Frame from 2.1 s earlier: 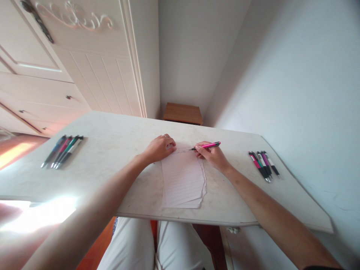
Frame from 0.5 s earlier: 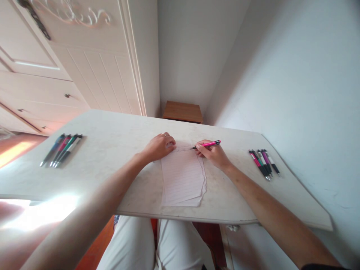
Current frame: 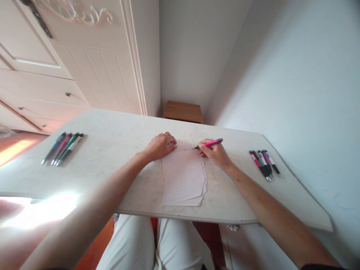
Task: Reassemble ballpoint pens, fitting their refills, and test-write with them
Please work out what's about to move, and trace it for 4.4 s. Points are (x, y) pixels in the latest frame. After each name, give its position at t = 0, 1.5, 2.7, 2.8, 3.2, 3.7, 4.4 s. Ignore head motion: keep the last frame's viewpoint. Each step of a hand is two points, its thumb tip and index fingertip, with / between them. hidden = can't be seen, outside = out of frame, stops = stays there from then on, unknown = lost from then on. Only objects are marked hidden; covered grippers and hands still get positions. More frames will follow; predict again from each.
left hand: (175, 146)/(176, 146) (177, 146)/(171, 150) (175, 145)/(178, 147) (175, 144)/(178, 147) (175, 145)/(177, 146) (173, 143)/(175, 144) (168, 141)/(172, 140)

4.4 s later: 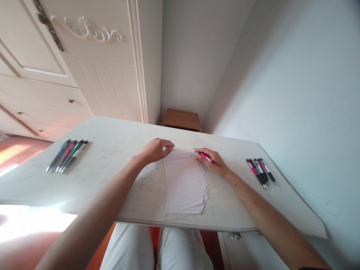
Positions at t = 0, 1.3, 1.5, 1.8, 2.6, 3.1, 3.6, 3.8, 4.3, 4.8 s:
pink ballpoint pen with black grip: (206, 157) (207, 156) (207, 156) (208, 155) (200, 158) (194, 161) (194, 162) (195, 161) stops
stack of torn lined paper sheets: (186, 182) (187, 182) (188, 183) (196, 187) stops
left hand: (170, 149)/(174, 148) (172, 152)/(172, 147) (172, 152)/(172, 147) (172, 152)/(172, 147) (177, 154)/(174, 149) stops
right hand: (198, 157)/(194, 153) (199, 156)/(195, 152) (199, 155)/(196, 151) (199, 154)/(197, 149) (191, 161)/(188, 157) (186, 165)/(182, 161) (186, 165)/(182, 163) (186, 165)/(183, 162) (186, 163)/(184, 162) (188, 162)/(185, 162)

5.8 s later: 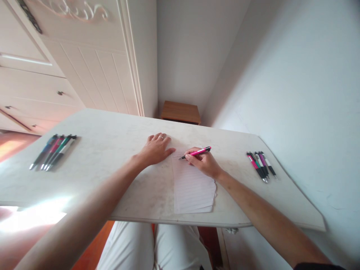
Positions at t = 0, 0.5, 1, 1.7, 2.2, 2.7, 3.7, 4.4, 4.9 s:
pink ballpoint pen with black grip: (196, 153) (200, 150) (205, 145) (208, 142) (201, 146) (201, 147) (212, 145) (198, 150) (200, 149)
left hand: (174, 149)/(171, 143) (174, 149)/(171, 143) (171, 143)/(170, 138) stops
right hand: (186, 156)/(185, 158) (190, 152)/(189, 154) (195, 145)/(197, 149) (199, 142)/(203, 131) (193, 148)/(200, 132) (192, 149)/(198, 135) (200, 149)/(205, 135) (191, 156)/(191, 146) (192, 155)/(192, 144)

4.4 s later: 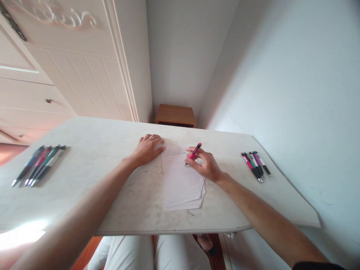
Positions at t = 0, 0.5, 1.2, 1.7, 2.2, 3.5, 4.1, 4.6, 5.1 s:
right hand: (186, 161)/(186, 151) (187, 160)/(187, 148) (186, 162)/(185, 150) (186, 161)/(186, 149) (186, 159)/(186, 149) (188, 157)/(189, 143) (189, 157)/(202, 131) (188, 158)/(198, 132) (188, 157)/(199, 131)

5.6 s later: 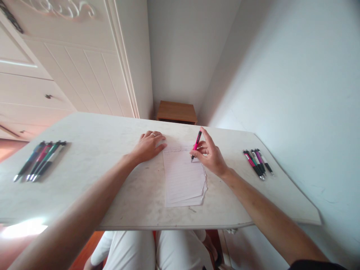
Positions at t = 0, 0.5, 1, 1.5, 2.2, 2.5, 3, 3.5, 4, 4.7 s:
pink ballpoint pen with black grip: (196, 146) (195, 146) (196, 146) (195, 146) (195, 147) (196, 146) (201, 143) (205, 140) (208, 138) (225, 149)
right hand: (191, 153)/(200, 127) (191, 154)/(200, 128) (191, 154)/(200, 128) (190, 154)/(200, 129) (189, 154)/(199, 130) (191, 153)/(199, 129) (195, 148)/(204, 126) (201, 142)/(210, 124) (203, 140)/(213, 123) (223, 149)/(225, 143)

